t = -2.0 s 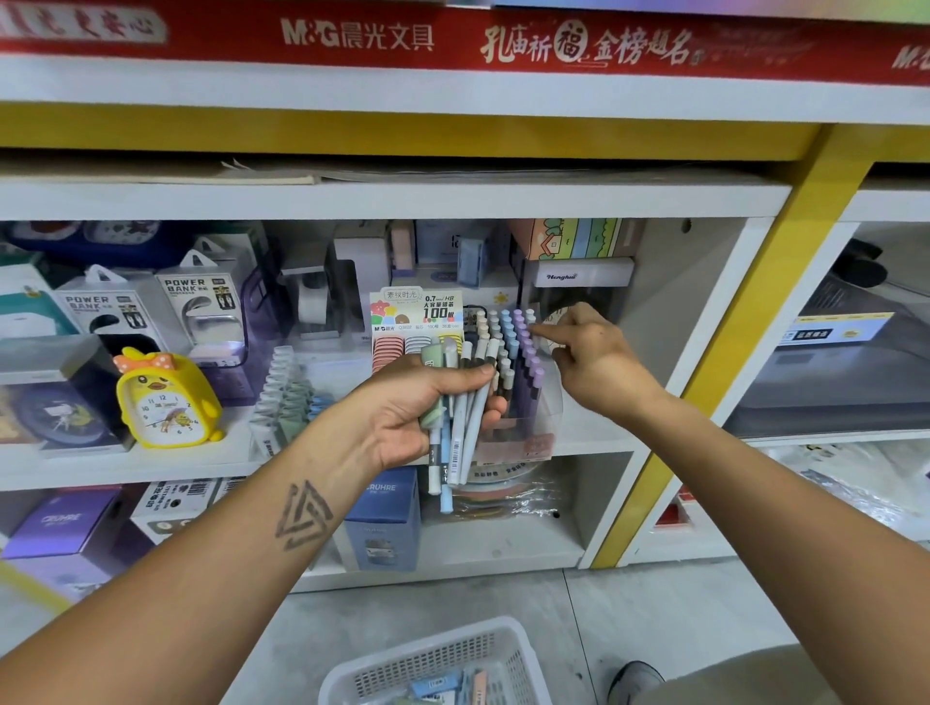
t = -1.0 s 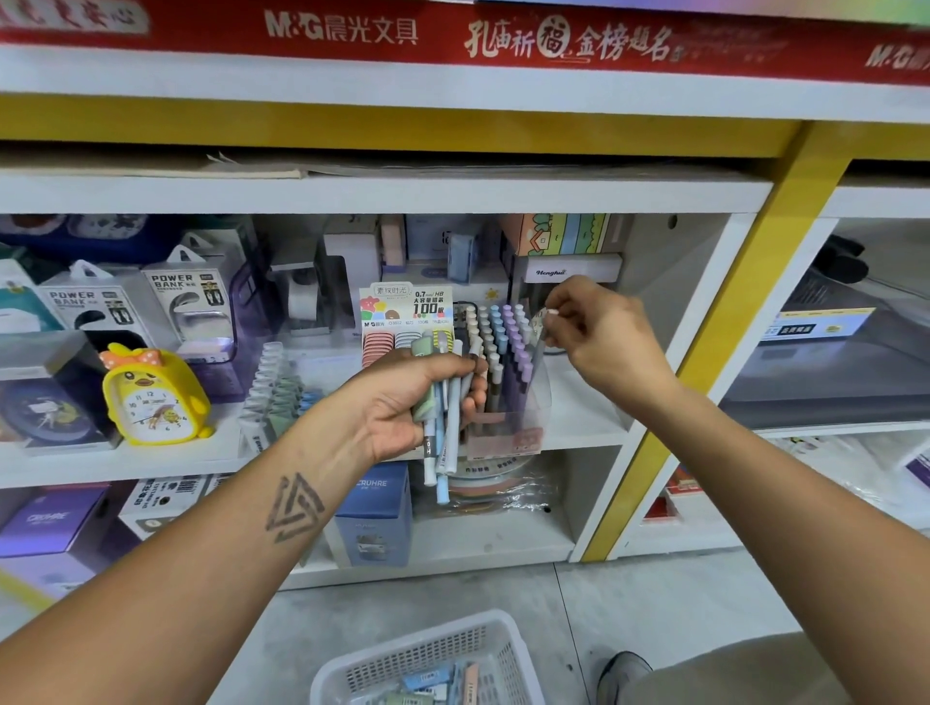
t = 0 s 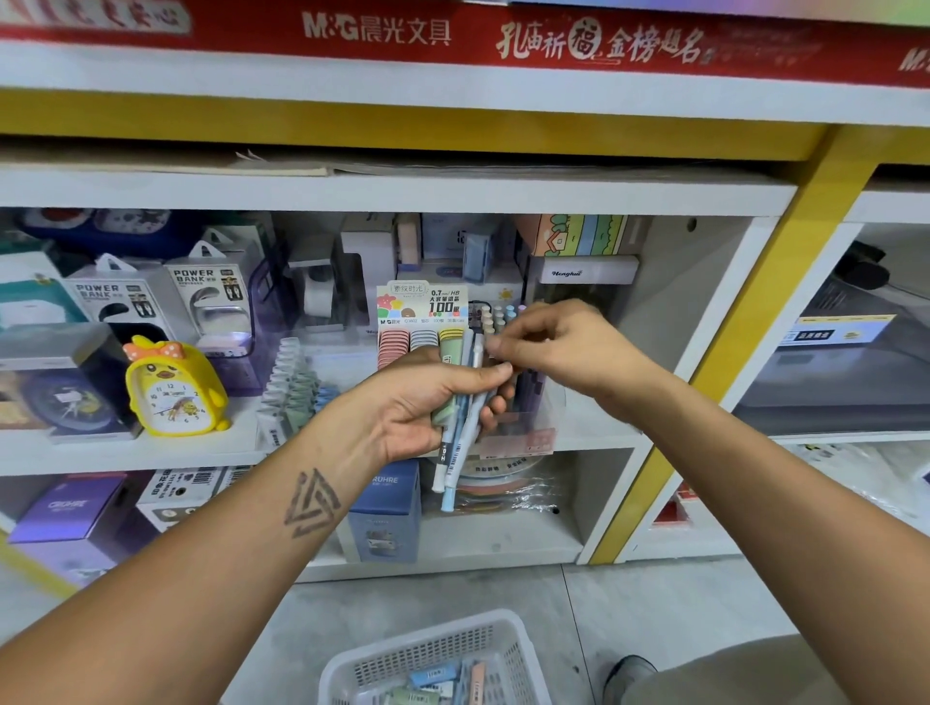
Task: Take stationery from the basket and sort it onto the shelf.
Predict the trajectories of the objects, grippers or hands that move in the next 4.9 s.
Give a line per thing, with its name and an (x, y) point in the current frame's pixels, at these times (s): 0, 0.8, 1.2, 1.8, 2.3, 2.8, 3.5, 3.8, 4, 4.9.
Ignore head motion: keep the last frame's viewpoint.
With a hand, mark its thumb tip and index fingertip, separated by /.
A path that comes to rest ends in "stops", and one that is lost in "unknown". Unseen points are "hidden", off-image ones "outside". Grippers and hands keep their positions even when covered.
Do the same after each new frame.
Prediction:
white pen: (468, 424) (566, 331) (553, 360) hidden hidden hidden hidden hidden hidden hidden
white pen: hidden (476, 420) (479, 418) (484, 412) (577, 357) (551, 372) (550, 387) hidden hidden hidden
white eraser: hidden (467, 354) (467, 353) (471, 351) (466, 380) (461, 356) (469, 377) (490, 354) (491, 356) (363, 354)
green eraser: (449, 371) (439, 375) (441, 377) (444, 375) (440, 377) (429, 366) (432, 369) (435, 373) (438, 372) (220, 387)
light blue pen: (455, 433) (457, 425) (457, 426) (462, 427) (455, 427) (454, 410) (459, 414) (462, 420) (462, 423) (250, 441)
white pen: (443, 448) (445, 436) (447, 438) (450, 438) (445, 435) (445, 417) (449, 419) (452, 426) (451, 428) (239, 439)
left hand: (515, 382)/(521, 382) (500, 387)/(513, 373) (502, 390)/(516, 378) (506, 386)/(515, 375) (498, 373)/(512, 380) (479, 364)/(496, 354) (485, 371)/(498, 370) (495, 374)/(505, 366) (497, 377)/(507, 370) (270, 330)/(251, 345)
right hand: (488, 340)/(494, 352) (580, 295)/(574, 294) (555, 336)/(549, 336) (521, 323)/(522, 341) (599, 286)/(590, 283) (559, 342)/(555, 342) (556, 358)/(558, 361) (517, 322)/(514, 328) (506, 335)/(506, 332) (383, 351)/(372, 342)

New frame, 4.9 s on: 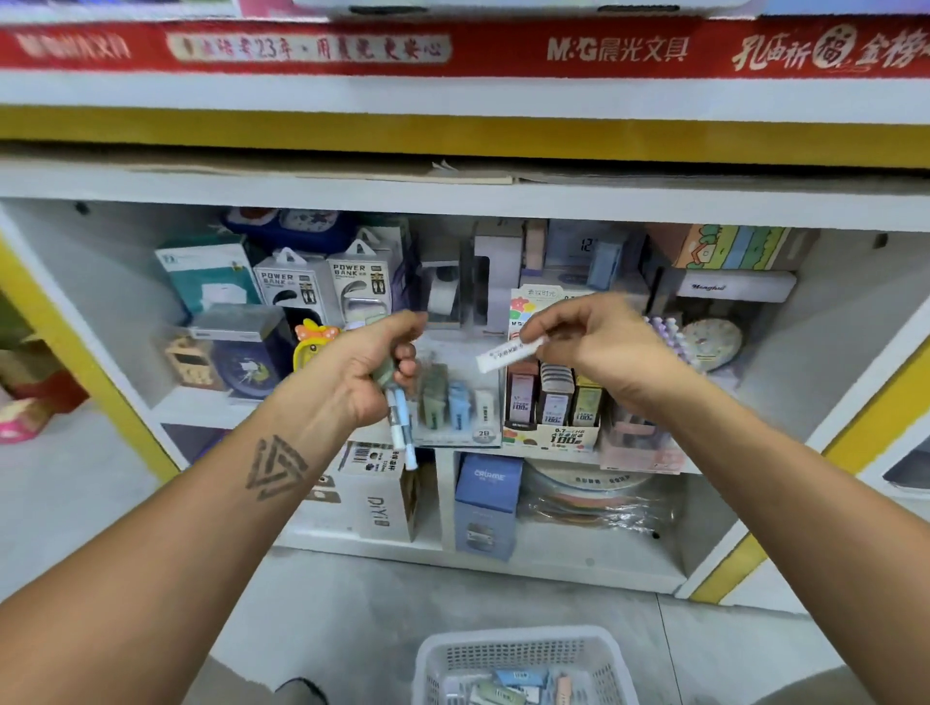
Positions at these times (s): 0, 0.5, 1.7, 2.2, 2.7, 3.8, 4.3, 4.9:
white eraser: (510, 353) (479, 374) (480, 384) hidden hidden hidden hidden hidden
green eraser: (384, 371) (376, 366) (414, 374) (423, 371) (506, 340) (504, 326) (440, 356) (435, 367)
light blue pen: (404, 422) (403, 424) (412, 424) (421, 419) (503, 395) hidden hidden hidden
white pen: (395, 419) (387, 417) (399, 418) (405, 412) (483, 381) (406, 318) (408, 387) (405, 366)
left hand: (427, 324)/(413, 336) (388, 356)/(388, 348) (409, 365)/(430, 365) (419, 362)/(439, 361) (499, 334)/(506, 321) (415, 345)/(430, 346) (390, 399)/(403, 392) (388, 386)/(406, 383)
right hand: (528, 352)/(521, 342) (498, 359)/(484, 348) (515, 374)/(498, 379) (508, 335)/(483, 328) (518, 373)/(524, 360) (530, 314)/(525, 302) (457, 334)/(455, 341) (459, 358)/(431, 342)

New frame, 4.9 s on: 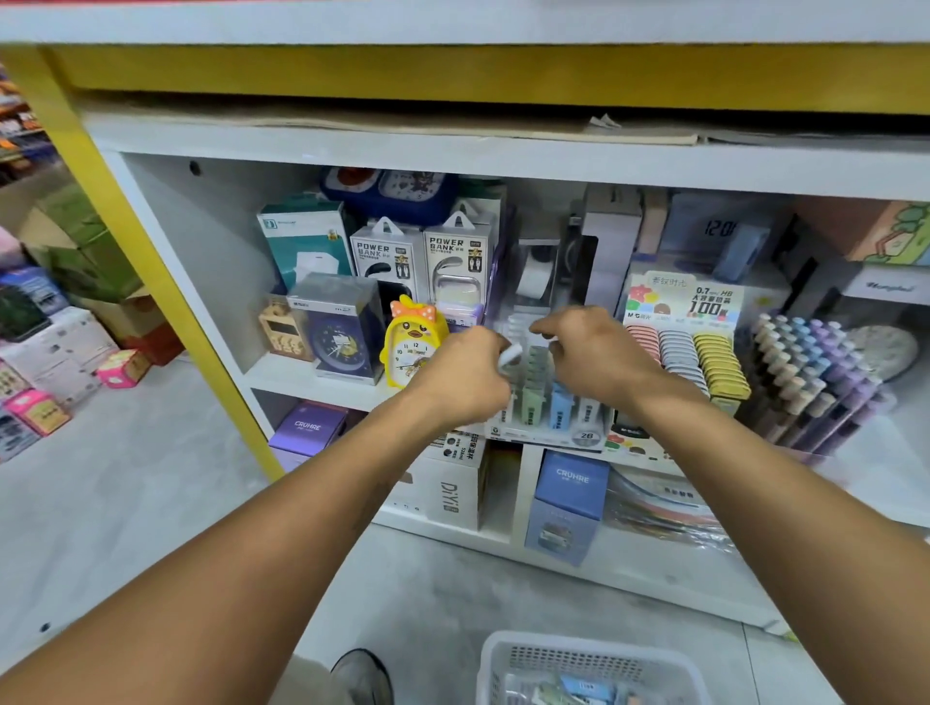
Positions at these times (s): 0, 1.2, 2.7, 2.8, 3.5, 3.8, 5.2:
white pen: (510, 355) (712, 434) (847, 355) (850, 354) outside (915, 428) hidden
left hand: (491, 376)/(508, 373) (755, 377)/(771, 380) (777, 349)/(773, 339) (790, 358)/(780, 344) (809, 417)/(828, 380) (805, 418)/(824, 382) outside
right hand: (566, 350)/(533, 330) outside (923, 333)/(902, 358) outside/(922, 349) outside outside/(929, 372) outside

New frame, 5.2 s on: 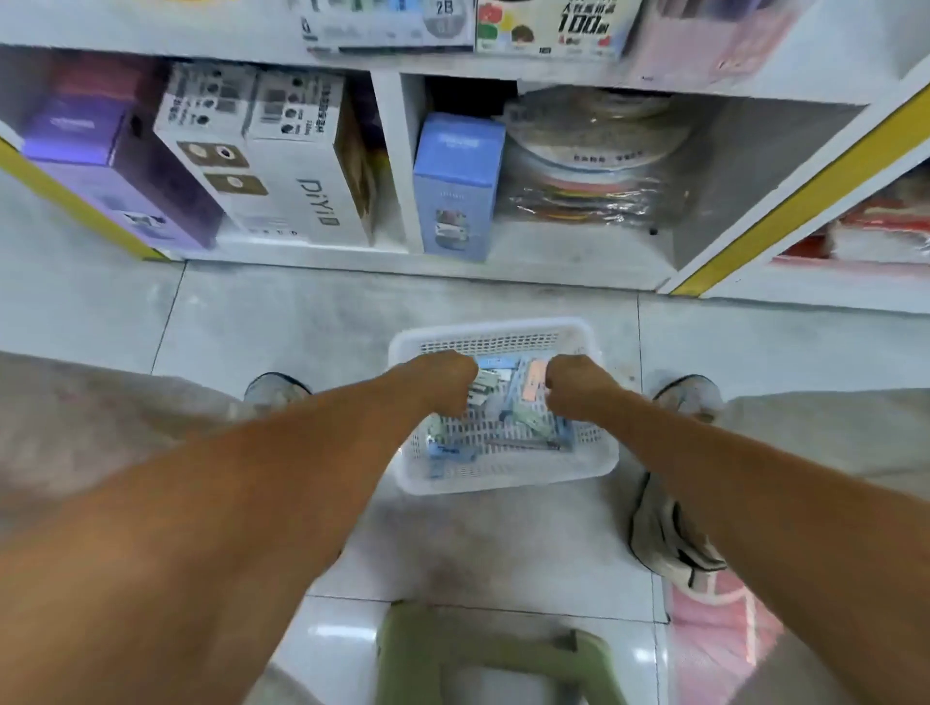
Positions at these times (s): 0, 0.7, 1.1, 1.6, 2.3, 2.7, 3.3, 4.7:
white pen: (520, 443) (520, 443) (520, 443) (520, 443) (520, 443) (510, 456) (513, 426) outside
light blue pen: (513, 390) (513, 390) (513, 390) (513, 390) (511, 390) (510, 390) (521, 375) outside
green eraser: (533, 422) (529, 414) (527, 410) (523, 409) hidden hidden hidden outside
bunch of blue erasers: (450, 454) (450, 454) (450, 452) (489, 431) (480, 395) (497, 380) (505, 362) outside
left hand: (450, 404)/(451, 393) (437, 422)/(446, 417) (426, 463)/(458, 431) (479, 452)/(485, 427) (509, 407)/(502, 400) (492, 403)/(496, 379) (505, 397)/(502, 376) outside
right hand: (558, 398)/(557, 392) (536, 430)/(532, 417) (532, 420)/(533, 416) (526, 420)/(530, 419) (490, 427)/(496, 397) (541, 437)/(539, 435) (538, 426)/(538, 424) outside

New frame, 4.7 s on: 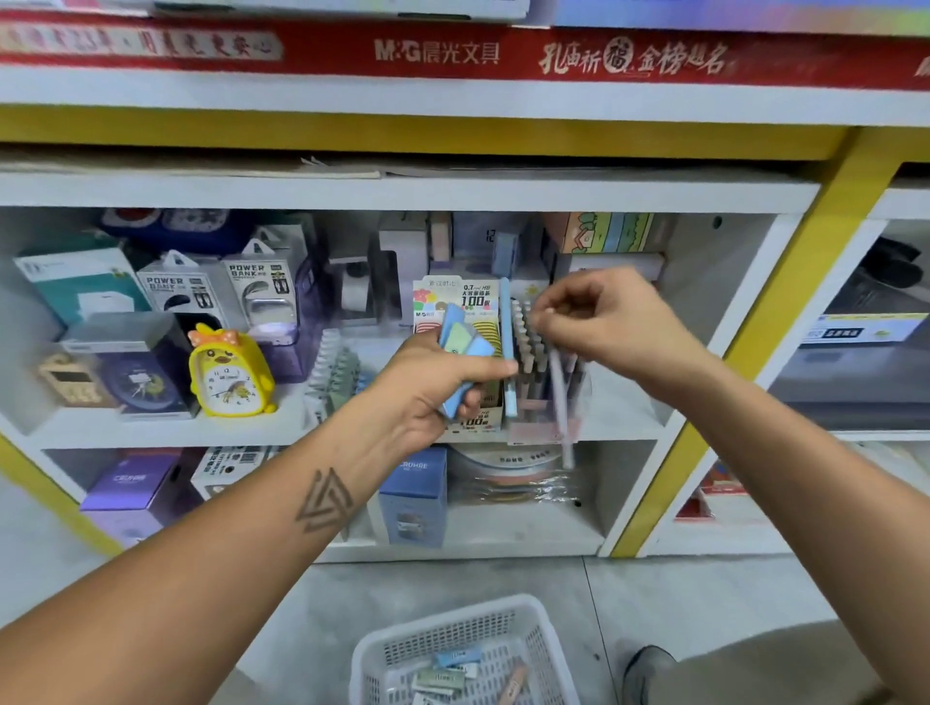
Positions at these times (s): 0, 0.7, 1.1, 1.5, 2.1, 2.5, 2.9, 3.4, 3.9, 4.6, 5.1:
white pen: (559, 403) (490, 426) (481, 424) (474, 381) (492, 406) (490, 409) (493, 411) (497, 415) (566, 352) (560, 386) hidden
light blue pen: (507, 346) (467, 270) (495, 272) (527, 355) (553, 363) (557, 371) (559, 373) (554, 370) hidden hidden hidden
blue eraser: (468, 371) (443, 336) (475, 361) (440, 337) (476, 354) (475, 357) (479, 358) (486, 362) (473, 369) (471, 387) (462, 372)
green eraser: (458, 340) (425, 313) (459, 343) (424, 311) (459, 336) (461, 338) (465, 341) (469, 345) (466, 338) (450, 354) (438, 367)
bunch of blue erasers: (450, 323) (412, 293) (455, 319) (423, 281) (455, 310) (458, 313) (462, 315) (468, 320) (460, 318) (460, 351) (429, 327)
left hand: (512, 370)/(489, 348) (485, 329)/(457, 320) (506, 387)/(475, 361) (486, 350)/(450, 322) (506, 380)/(471, 351) (506, 382)/(473, 352) (510, 385)/(477, 353) (515, 388)/(484, 356) (521, 360)/(493, 354) (510, 354)/(499, 369) (470, 351)/(480, 349)
right hand: (533, 325)/(533, 326) (482, 356)/(487, 358) (501, 341)/(501, 349) (566, 308)/(560, 309) (557, 334)/(557, 340) (568, 348)/(571, 352) (569, 343)/(567, 349) (563, 337)/(550, 337) (595, 287)/(585, 286) (558, 351)/(554, 344) (473, 340)/(482, 327)

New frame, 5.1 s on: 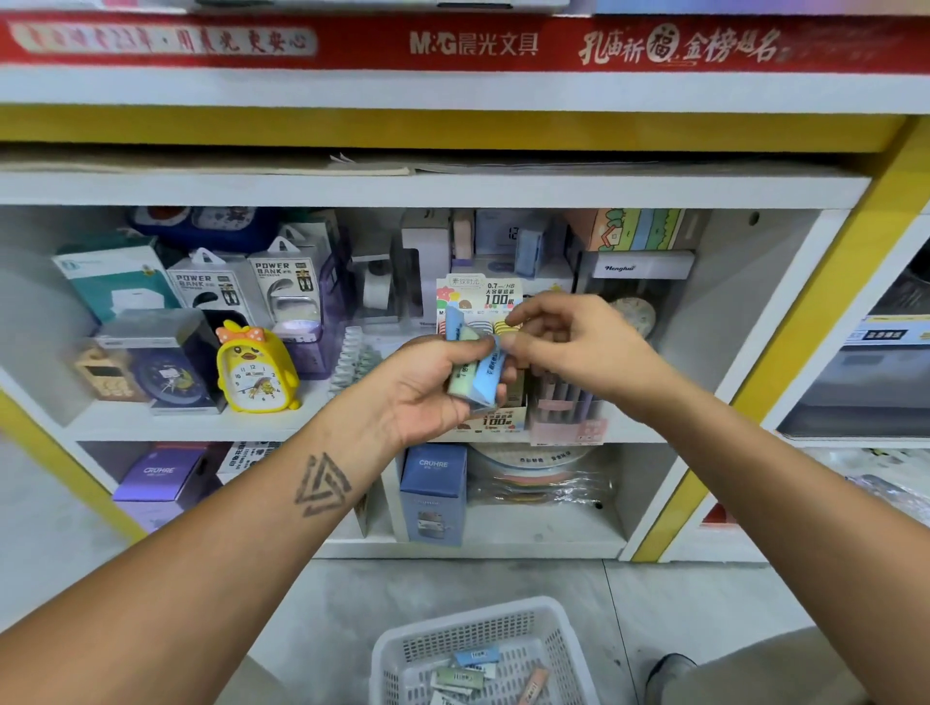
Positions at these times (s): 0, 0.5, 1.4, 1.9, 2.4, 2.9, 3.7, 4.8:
blue eraser: (488, 372) (414, 306) (386, 366) (386, 372) hidden hidden hidden hidden
green eraser: (464, 366) (366, 335) (314, 362) (322, 363) (357, 363) (376, 325) (368, 356) (370, 361)
bunch of blue erasers: (455, 326) (335, 306) (294, 366) (295, 363) (319, 366) (302, 371) stops
left hand: (496, 351)/(506, 349) (377, 316)/(387, 313) (318, 355)/(327, 348) (331, 362)/(336, 361) (334, 356)/(345, 360) (307, 357)/(318, 357) (309, 369)/(321, 363) (307, 369)/(319, 361)
right hand: (500, 339)/(508, 327) (434, 333)/(430, 311) (402, 350)/(394, 356) (385, 350)/(370, 350) (362, 336)/(359, 330) (391, 314)/(383, 309) (386, 336)/(375, 340) (387, 342)/(372, 347)

